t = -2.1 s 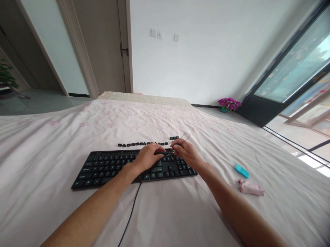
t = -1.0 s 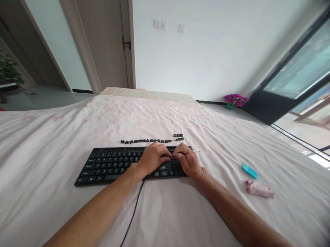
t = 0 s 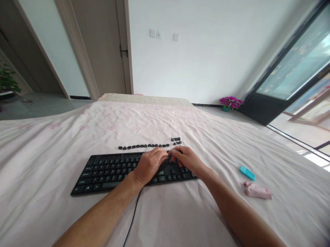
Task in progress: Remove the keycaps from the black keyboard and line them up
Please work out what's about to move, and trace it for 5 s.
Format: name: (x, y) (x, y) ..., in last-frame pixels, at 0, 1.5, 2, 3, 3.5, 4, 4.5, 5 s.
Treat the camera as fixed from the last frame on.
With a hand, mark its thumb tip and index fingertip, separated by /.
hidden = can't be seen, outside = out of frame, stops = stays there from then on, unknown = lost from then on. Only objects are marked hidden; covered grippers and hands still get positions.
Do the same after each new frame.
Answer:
metal wire keycap puller: (176, 151) hidden (183, 126) (178, 153) (183, 157) (182, 174) (174, 150) (185, 131)
black keycap: (170, 155) (171, 136) stops
black keycap: hidden hidden hidden hidden hidden (167, 155) (167, 152) (177, 132)
left hand: (166, 157)/(168, 157) (165, 157)/(165, 159) (165, 157)/(164, 159) (168, 163)/(168, 160) (172, 164)/(170, 160) (167, 157)/(168, 154) stops
right hand: (172, 151)/(172, 157) (174, 136)/(174, 136) (181, 120)/(177, 126) (170, 156)/(170, 160) (175, 158)/(173, 162) (171, 168)/(167, 165) (172, 151)/(171, 153) (180, 132)/(180, 132)

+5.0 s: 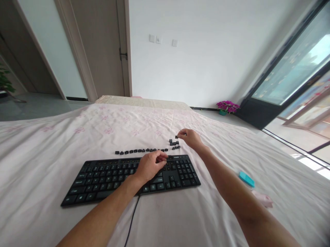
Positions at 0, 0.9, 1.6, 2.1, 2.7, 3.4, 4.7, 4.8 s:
metal wire keycap puller: (185, 135) hidden hidden hidden (194, 143) (184, 157) (182, 159) (182, 159)
left hand: (165, 162)/(168, 158) (165, 162)/(168, 160) (165, 162)/(168, 160) (165, 162)/(168, 160) (165, 161)/(168, 160) (168, 168)/(172, 165) (172, 169)/(174, 164) (173, 169)/(174, 165)
right hand: (179, 136)/(179, 137) (176, 139)/(176, 139) (179, 142)/(179, 141) (179, 144)/(178, 142) (188, 138)/(185, 145) (179, 158)/(178, 163) (178, 158)/(175, 163) (177, 160)/(175, 165)

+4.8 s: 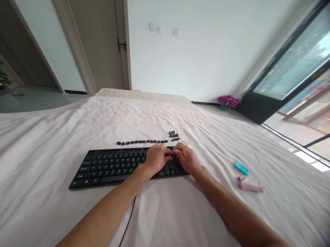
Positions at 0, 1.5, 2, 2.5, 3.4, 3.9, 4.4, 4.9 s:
metal wire keycap puller: (181, 149) (176, 148) hidden hidden (179, 150) (177, 155) (180, 157) (184, 155)
black keycap: hidden (171, 150) (177, 131) stops
left hand: (172, 158)/(173, 155) (170, 153)/(170, 141) (162, 150)/(166, 147) (162, 149)/(166, 147) (164, 156)/(168, 153) (166, 163)/(172, 160) (170, 169)/(172, 164) (168, 168)/(173, 164)
right hand: (176, 150)/(174, 154) (175, 149)/(173, 150) (180, 131)/(179, 131) (179, 132)/(178, 131) (178, 152)/(176, 152) (175, 156)/(173, 161) (176, 159)/(174, 163) (178, 156)/(176, 161)

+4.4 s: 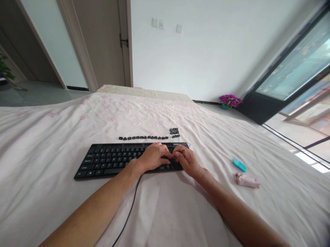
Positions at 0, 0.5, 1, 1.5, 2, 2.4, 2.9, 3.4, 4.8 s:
metal wire keycap puller: (180, 152) (184, 151) (183, 151) (186, 153) (190, 148) (188, 143) (186, 140) (183, 141) hidden
black keycap: hidden hidden hidden hidden hidden (174, 152) (174, 145) (172, 145) (177, 121)
left hand: (170, 164)/(172, 159) (168, 163)/(173, 159) (167, 162)/(173, 158) (173, 168)/(174, 159) (172, 163)/(174, 158) (173, 155)/(172, 153) (174, 145)/(174, 148) (172, 142)/(170, 143) (165, 145)/(168, 145)
right hand: (176, 153)/(174, 158) (178, 151)/(176, 156) (178, 151)/(176, 157) (180, 153)/(177, 158) (189, 147)/(184, 151) (188, 142)/(182, 143) (176, 145)/(176, 145) (175, 146)/(173, 144) (179, 121)/(178, 121)

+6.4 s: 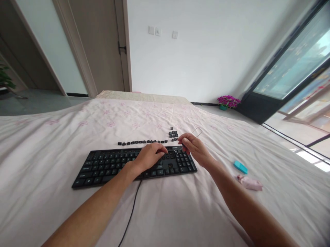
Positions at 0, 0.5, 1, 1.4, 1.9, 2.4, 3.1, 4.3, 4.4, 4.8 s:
metal wire keycap puller: (191, 139) (175, 159) (176, 164) (174, 164) (179, 164) (184, 159) (185, 166) hidden hidden hidden
black keycap: hidden hidden hidden hidden hidden hidden (167, 161) (169, 128) stops
left hand: (162, 153)/(168, 154) (161, 162)/(166, 163) (163, 169)/(168, 167) (167, 172)/(169, 169) (170, 174)/(171, 170) (169, 177)/(170, 170) (165, 164)/(168, 160) stops
right hand: (183, 138)/(179, 141) (171, 159)/(168, 166) (171, 165)/(168, 171) (168, 166)/(167, 172) (175, 164)/(170, 169) (182, 158)/(177, 164) (178, 162)/(174, 164) (171, 127)/(170, 127) stops

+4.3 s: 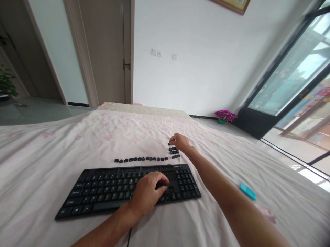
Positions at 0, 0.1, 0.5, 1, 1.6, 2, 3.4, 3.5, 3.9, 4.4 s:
metal wire keycap puller: hidden hidden hidden (185, 150) (185, 176) (182, 191) (181, 170) (172, 172) (177, 168) hidden
black keycap: hidden hidden hidden hidden hidden hidden hidden (168, 177) (171, 169) (175, 143)
left hand: (164, 188)/(168, 185) (164, 188)/(168, 185) (165, 188)/(168, 186) (163, 188)/(168, 183) (166, 194)/(170, 188) (169, 197)/(171, 192) (167, 184)/(168, 166) (167, 181)/(166, 163) (164, 178)/(162, 160) (164, 182)/(168, 168)
right hand: (171, 143)/(170, 143) (171, 143)/(170, 143) (170, 143)/(170, 143) (180, 146)/(175, 153) (179, 183)/(177, 188) (174, 193)/(173, 199) (180, 171)/(176, 174) (172, 175)/(170, 179) (174, 168)/(171, 168) (177, 142)/(176, 142)

